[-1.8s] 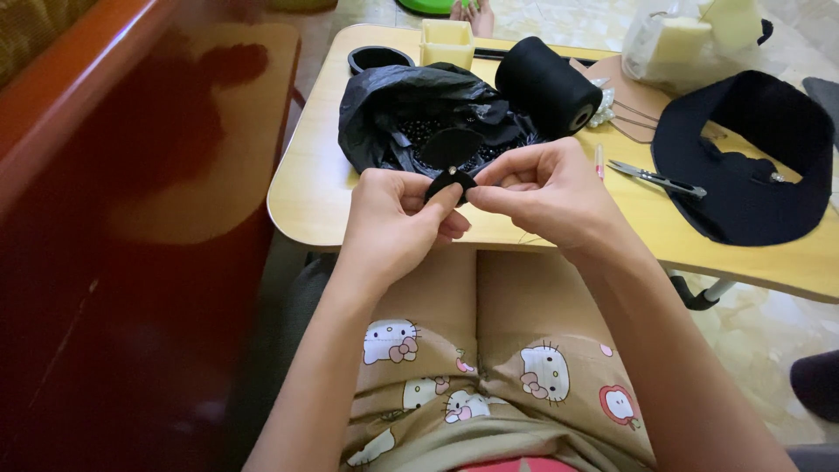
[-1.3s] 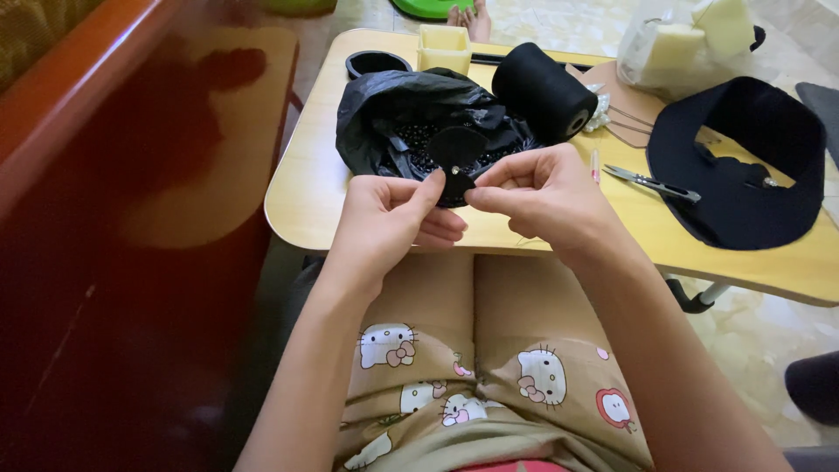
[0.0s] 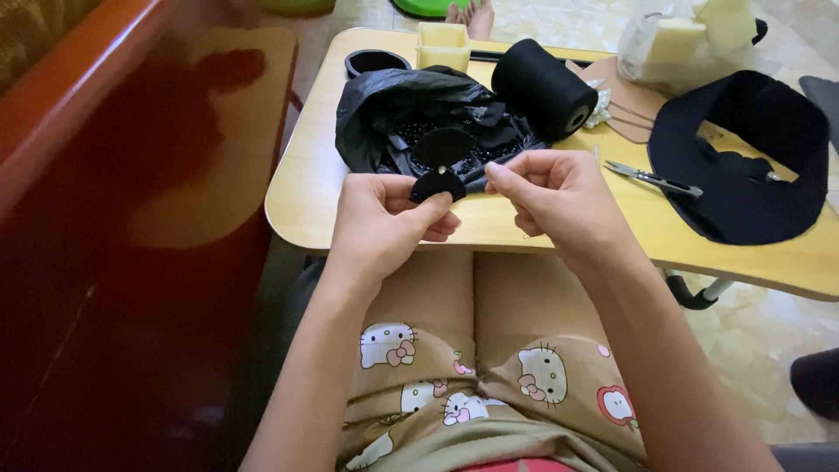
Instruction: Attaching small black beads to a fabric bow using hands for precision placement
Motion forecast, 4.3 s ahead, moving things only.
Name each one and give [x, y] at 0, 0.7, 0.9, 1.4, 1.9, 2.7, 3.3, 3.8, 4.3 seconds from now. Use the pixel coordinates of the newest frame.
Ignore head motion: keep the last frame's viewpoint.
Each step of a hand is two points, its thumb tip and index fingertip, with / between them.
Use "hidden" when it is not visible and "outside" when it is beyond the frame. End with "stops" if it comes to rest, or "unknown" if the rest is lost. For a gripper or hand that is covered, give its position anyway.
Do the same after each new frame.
black fabric bow: [442, 169] [449, 174] [443, 176] [343, 151] [322, 149] [378, 147] [400, 156] stops
sewing needle with thread: [477, 173] [474, 182] [478, 184] [571, 156] [529, 150] [439, 139] [434, 179] stops
left hand: [444, 201]/[447, 209] [452, 204]/[455, 208] [443, 206]/[447, 210] [343, 179]/[347, 186] [332, 179]/[337, 183] [399, 167]/[402, 174] [423, 170]/[423, 175] [427, 166]/[427, 171] [430, 168]/[428, 173]
right hand: [488, 173]/[489, 189] [487, 184]/[486, 185] [490, 189]/[489, 190] [587, 153]/[587, 158] [656, 128]/[649, 134] [445, 153]/[440, 156] [444, 184]/[439, 195] stops

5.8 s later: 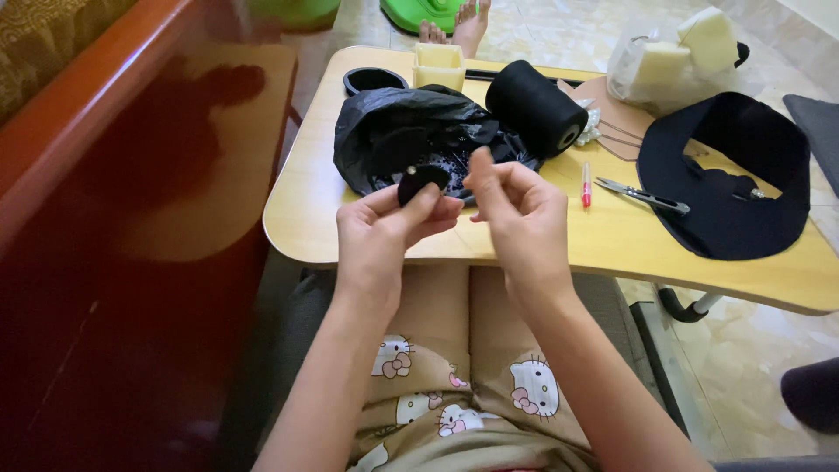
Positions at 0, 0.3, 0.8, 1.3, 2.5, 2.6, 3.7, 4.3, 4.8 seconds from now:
black fabric bow: [412, 169] [403, 171] [409, 172] [344, 153] [347, 163] [347, 165] [402, 172] [417, 176] [415, 176]
metal thread snips: [644, 195] [644, 195] [644, 195] [644, 195] [644, 195] [644, 195] [482, 220] [474, 218] [478, 223]
sewing needle with thread: hidden hidden [441, 177] hidden [542, 167] hidden hidden hidden hidden
left hand: [435, 189]/[437, 187] [416, 190]/[428, 186] [416, 187]/[430, 184] [363, 177]/[372, 178] [366, 190]/[362, 191] [362, 190]/[362, 195] [417, 199]/[418, 201] [429, 201]/[431, 201] [428, 201]/[430, 200]
right hand: [471, 156]/[460, 182] [462, 169]/[437, 180] [452, 169]/[448, 163] [605, 139]/[613, 156] [562, 155]/[558, 148] [608, 181]/[607, 170] [473, 182]/[462, 225] stops

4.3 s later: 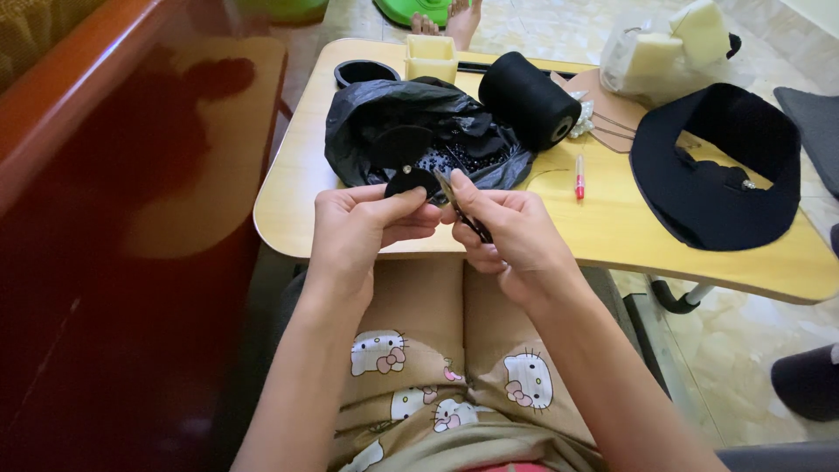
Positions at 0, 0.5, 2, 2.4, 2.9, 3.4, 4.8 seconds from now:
black fabric bow: [406, 168] [405, 167] [404, 170] [404, 171] [408, 171] [417, 174] [395, 211]
metal thread snips: [463, 210] [468, 215] hidden [624, 162] [632, 185] stops
right hand: [454, 167]/[451, 218] [458, 169]/[451, 218] [544, 140]/[541, 178] [646, 144]/[659, 137] [408, 187]/[424, 227] [440, 189]/[442, 192] [472, 199]/[470, 207]

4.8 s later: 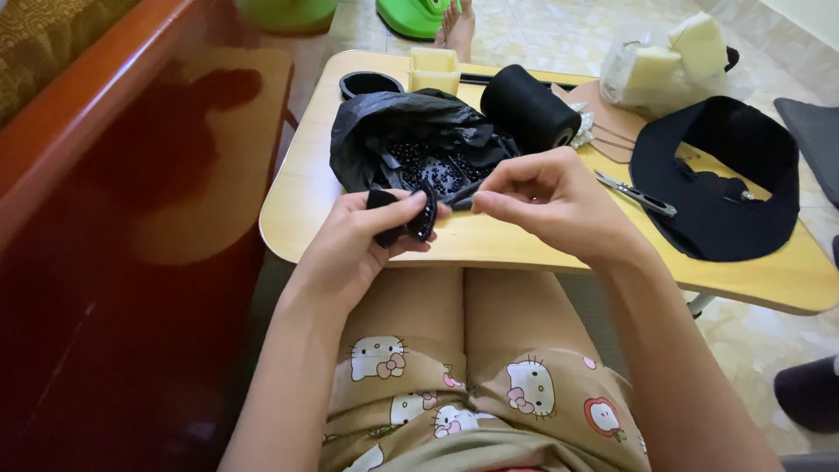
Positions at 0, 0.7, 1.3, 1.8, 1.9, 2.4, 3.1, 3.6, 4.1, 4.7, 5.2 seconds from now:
black fabric bow: [401, 215] [328, 191] [315, 193] [344, 202] [349, 204] [404, 203] [418, 201] [419, 204] stops
sewing needle with thread: [463, 202] hidden hidden hidden hidden [483, 184] [459, 199] [459, 197] [458, 197] [461, 195] [461, 190]
left hand: [424, 196]/[426, 206] [320, 165]/[338, 160] [308, 169]/[326, 164] [346, 178]/[363, 180] [354, 181]/[375, 186] [422, 195]/[420, 200] [438, 187]/[433, 198] [442, 192]/[437, 202] [444, 190]/[439, 202] stops
right hand: [477, 203]/[475, 211] [568, 163]/[560, 170] [677, 134]/[663, 145] [657, 139]/[650, 155] [646, 139]/[632, 155] [499, 181]/[495, 172] [465, 196]/[463, 194] [464, 197]/[463, 194] stops

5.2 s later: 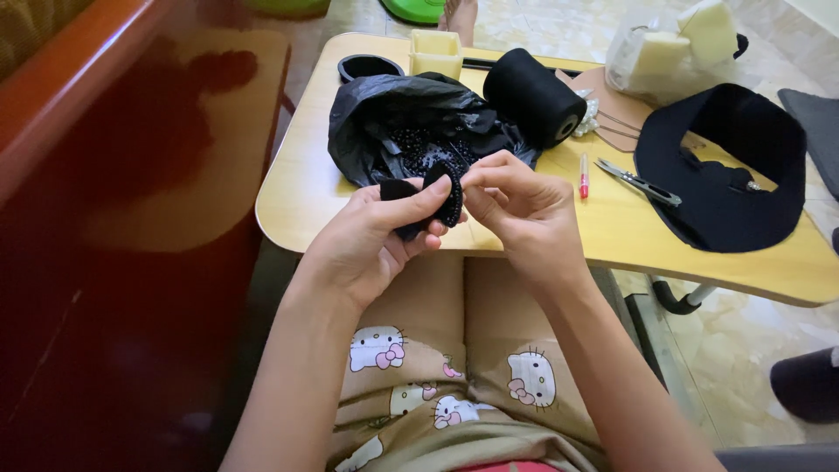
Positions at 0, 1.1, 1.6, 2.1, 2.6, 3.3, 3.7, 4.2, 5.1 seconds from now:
black fabric bow: [422, 199] [420, 198] [333, 180] [319, 178] [391, 198] stops
sewing needle with thread: [460, 181] hidden hidden hidden [423, 204] [428, 203] stops
left hand: [442, 179]/[443, 192] [441, 185]/[441, 192] [348, 178]/[338, 167] [343, 176]/[338, 180] [417, 191]/[415, 188] [414, 192]/[410, 196] [422, 191]/[413, 194] [418, 189]/[413, 193] [412, 185]/[409, 191]
right hand: [457, 191]/[456, 184] [436, 196]/[441, 181] [679, 113]/[657, 117] [682, 121]/[663, 131] [436, 211]/[423, 208] [449, 216]/[432, 214] stops

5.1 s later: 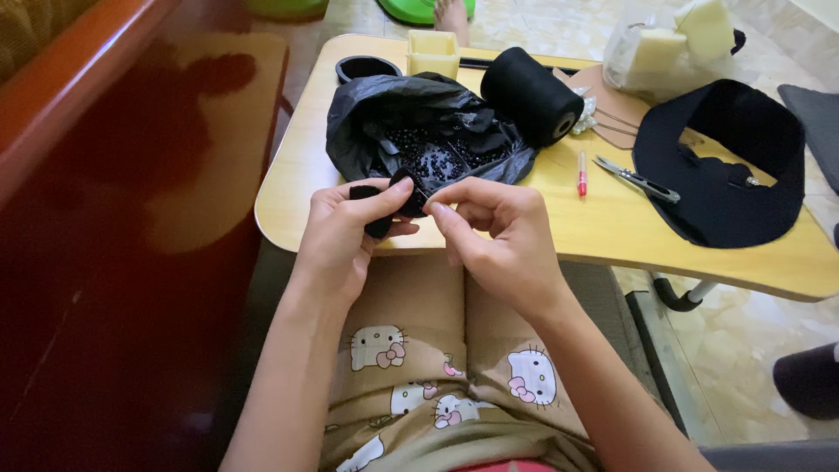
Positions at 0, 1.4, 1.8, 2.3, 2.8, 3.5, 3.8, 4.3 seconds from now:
black fabric bow: [388, 201] [424, 200] [420, 170] [359, 169] [409, 170] [416, 177] [413, 182] [424, 186]
left hand: [407, 183]/[405, 189] [443, 214]/[448, 215] [410, 179]/[421, 170] [345, 188]/[351, 162] [402, 196]/[407, 193] [438, 202]/[436, 213] [432, 202]/[429, 215] [433, 212]/[432, 224]
right hand: [439, 213]/[425, 210] [460, 174]/[450, 176] [547, 142]/[540, 145] [675, 134]/[698, 135] [439, 176]/[435, 186] [444, 188]/[443, 194] [433, 195]/[432, 215] [470, 168]/[455, 164]

